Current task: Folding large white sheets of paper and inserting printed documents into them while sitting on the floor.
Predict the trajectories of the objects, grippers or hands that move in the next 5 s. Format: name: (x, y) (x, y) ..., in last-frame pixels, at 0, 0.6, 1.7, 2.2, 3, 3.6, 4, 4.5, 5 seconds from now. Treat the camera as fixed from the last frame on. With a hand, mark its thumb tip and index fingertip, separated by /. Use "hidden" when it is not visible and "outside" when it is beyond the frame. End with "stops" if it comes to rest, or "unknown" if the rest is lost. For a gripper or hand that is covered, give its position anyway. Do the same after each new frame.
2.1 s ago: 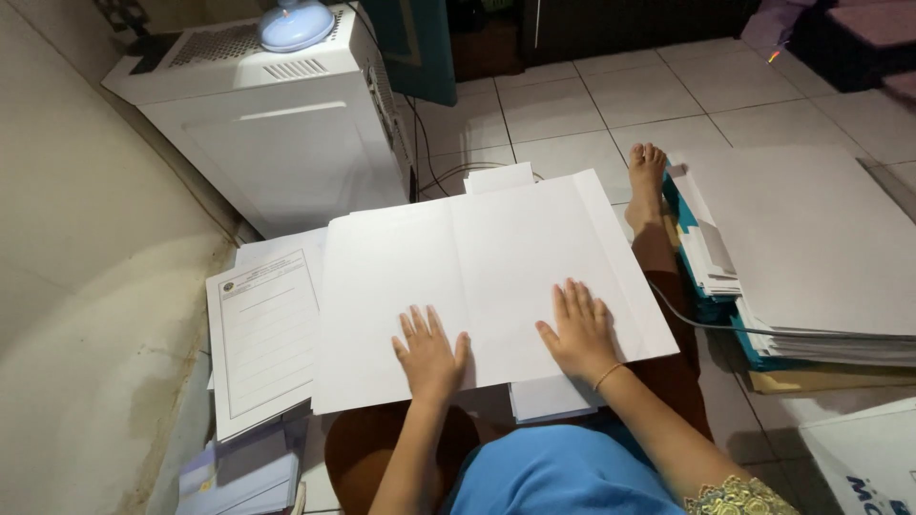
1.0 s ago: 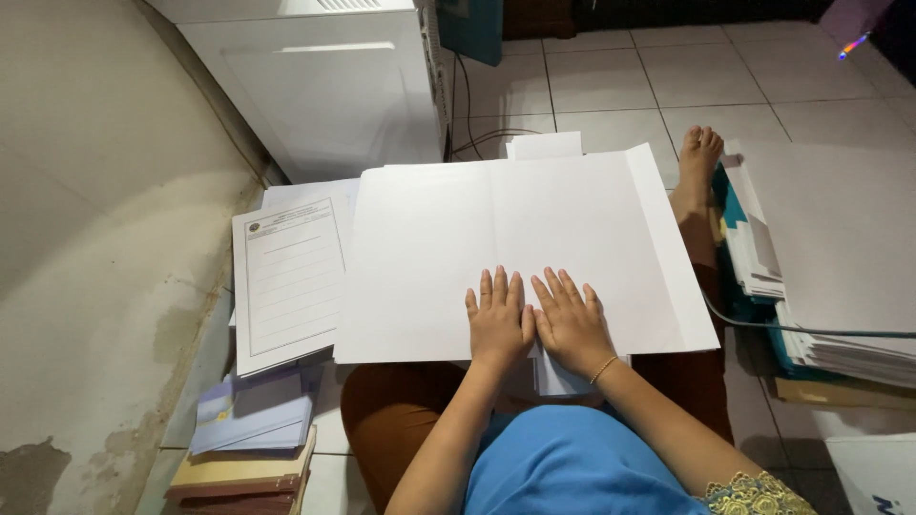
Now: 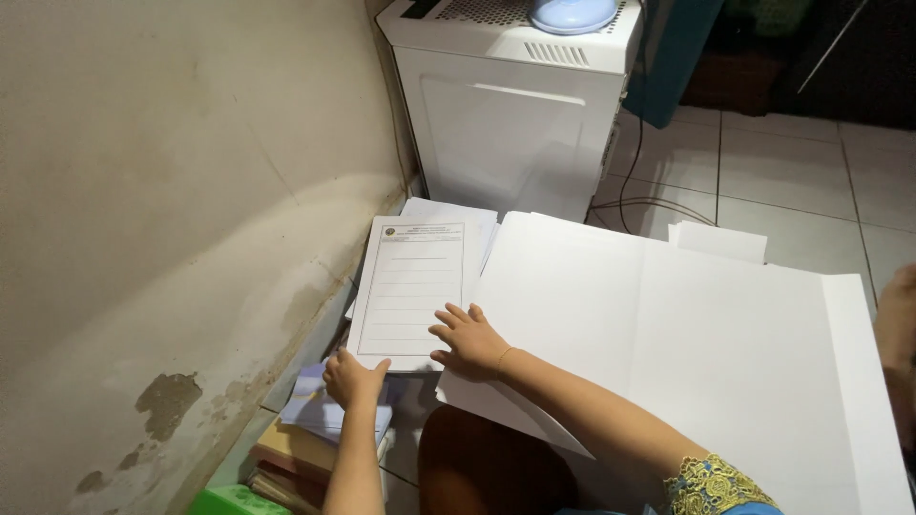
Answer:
printed form with logo: (415, 292) (416, 294) (546, 237) (775, 387) (786, 393) (765, 294) hidden hidden hidden
large white folder sheet: (651, 351) (651, 351) (651, 351) (640, 339) (655, 345) (675, 329) (589, 308) (591, 327) (592, 320)
large white folder sheet with flaps: hidden hidden hidden hidden hidden (807, 404) (797, 400) (791, 398) (796, 389)
left hand: (387, 361)/(343, 352) (359, 354)/(349, 353) (464, 377)/(452, 364) (668, 464)/(644, 415) (697, 472)/(650, 452) (651, 444)/(651, 431) (615, 444)/(626, 454) (624, 447)/(622, 457) (682, 456)/(661, 467)
right hand: (431, 357)/(434, 333) (425, 351)/(435, 332) (646, 377)/(635, 349) outside/(856, 494) outside/(858, 491) outside/(881, 503) outside/(887, 497) outside/(892, 481) outside

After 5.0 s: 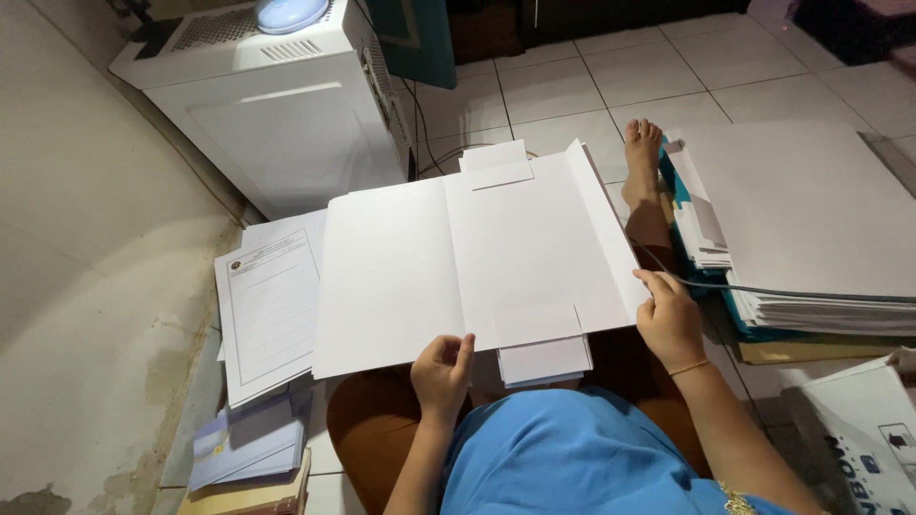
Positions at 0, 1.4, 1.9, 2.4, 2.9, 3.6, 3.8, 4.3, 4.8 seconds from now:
left hand: (475, 337)/(470, 354) (499, 281)/(462, 255) (499, 278)/(462, 251) (498, 279)/(463, 252) (494, 277)/(464, 252) (485, 280)/(465, 255) stops
right hand: (651, 304)/(634, 272) (549, 212)/(566, 188) (566, 298)/(585, 258) (590, 286)/(572, 313) (516, 351)/(515, 302) (557, 310)/(584, 270) (556, 256)/(588, 225) (532, 180)/(558, 161) (555, 284)/(588, 251)

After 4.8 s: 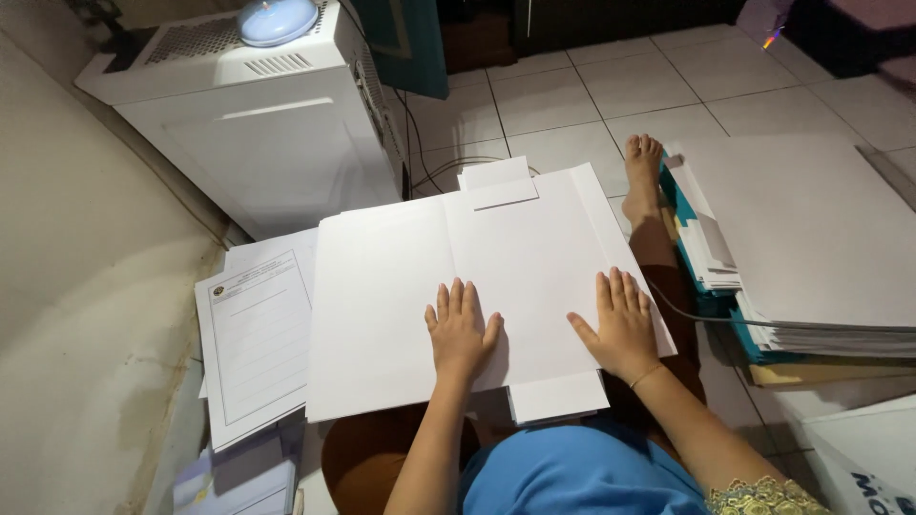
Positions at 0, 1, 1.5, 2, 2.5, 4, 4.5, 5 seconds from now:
left hand: (499, 314)/(470, 286) (483, 316)/(472, 285) stops
right hand: (569, 313)/(602, 276) (567, 339)/(593, 300) (549, 229)/(572, 197) (536, 199)/(557, 172) (578, 296)/(601, 259) (550, 236)/(576, 202) (548, 222)/(567, 191) (568, 341)/(593, 296)

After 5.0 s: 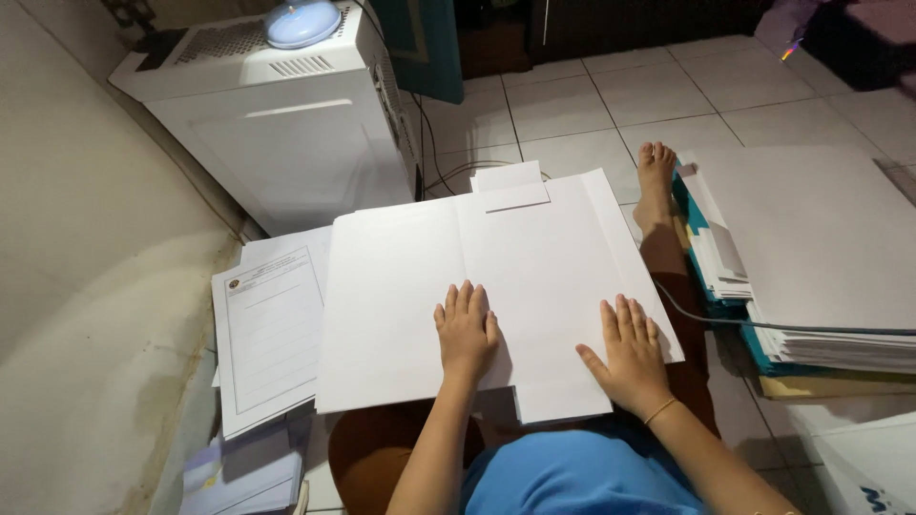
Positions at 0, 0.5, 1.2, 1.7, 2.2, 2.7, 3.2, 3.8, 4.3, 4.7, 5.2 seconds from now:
right hand: (577, 347)/(603, 304) (519, 395)/(513, 345) (552, 210)/(576, 187) (569, 266)/(594, 239) (515, 367)/(527, 324) (573, 322)/(600, 287) (555, 212)/(580, 189) (581, 320)/(612, 285) (510, 383)/(510, 331) (571, 335)/(598, 297) (550, 209)/(577, 185)

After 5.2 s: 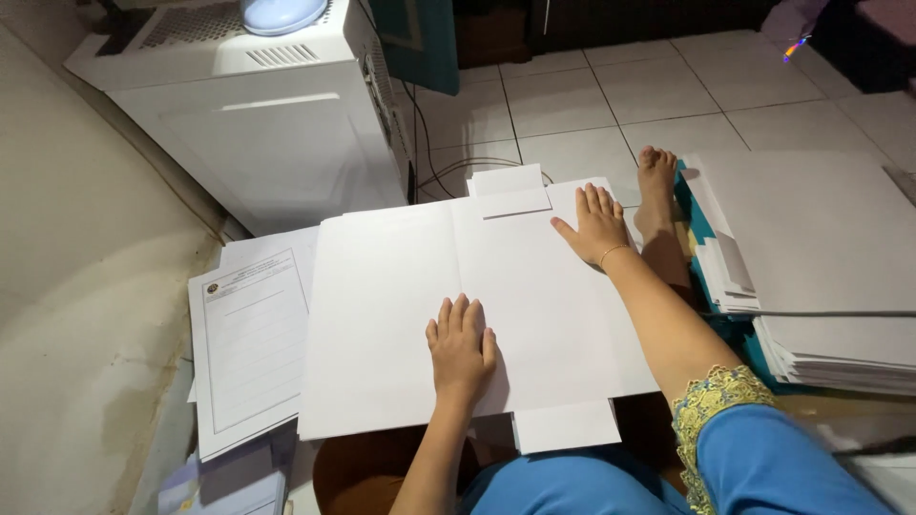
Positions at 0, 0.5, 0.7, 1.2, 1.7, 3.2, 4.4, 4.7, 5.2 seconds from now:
left hand: (488, 332)/(477, 305) (489, 332)/(477, 304) (489, 331)/(478, 305) (507, 335)/(479, 303) (517, 270)/(474, 239) (498, 224)/(464, 198) (512, 211)/(466, 201) (569, 217)/(549, 184) (506, 260)/(468, 233)
right hand: (552, 218)/(581, 192) (594, 297)/(605, 264) (592, 357)/(606, 317) (526, 422)/(529, 359) (565, 428)/(576, 355) (556, 410)/(578, 359) stops

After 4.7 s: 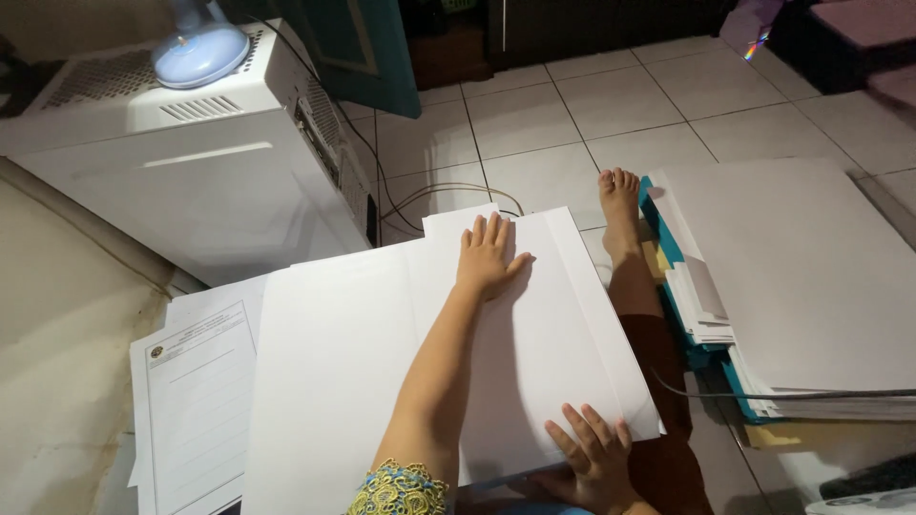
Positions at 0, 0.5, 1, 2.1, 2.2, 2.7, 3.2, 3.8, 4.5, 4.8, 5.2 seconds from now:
left hand: (527, 255)/(505, 221) (463, 308)/(423, 281) (485, 460)/(453, 416) (525, 264)/(502, 220) (504, 267)/(483, 223) (476, 348)/(435, 315) (492, 428)/(450, 385) (476, 247)/(425, 238) (446, 280)/(408, 257) (486, 388)/(445, 350) (363, 453)/(315, 426)
right hand: (529, 473)/(547, 424) (528, 470)/(546, 418) (529, 471)/(546, 420) (531, 477)/(547, 424) (529, 478)/(548, 424) (526, 472)/(544, 421) (529, 475)/(546, 421) (527, 480)/(546, 429) (527, 474)/(545, 422) (542, 474)/(543, 421) (582, 423)/(612, 377)

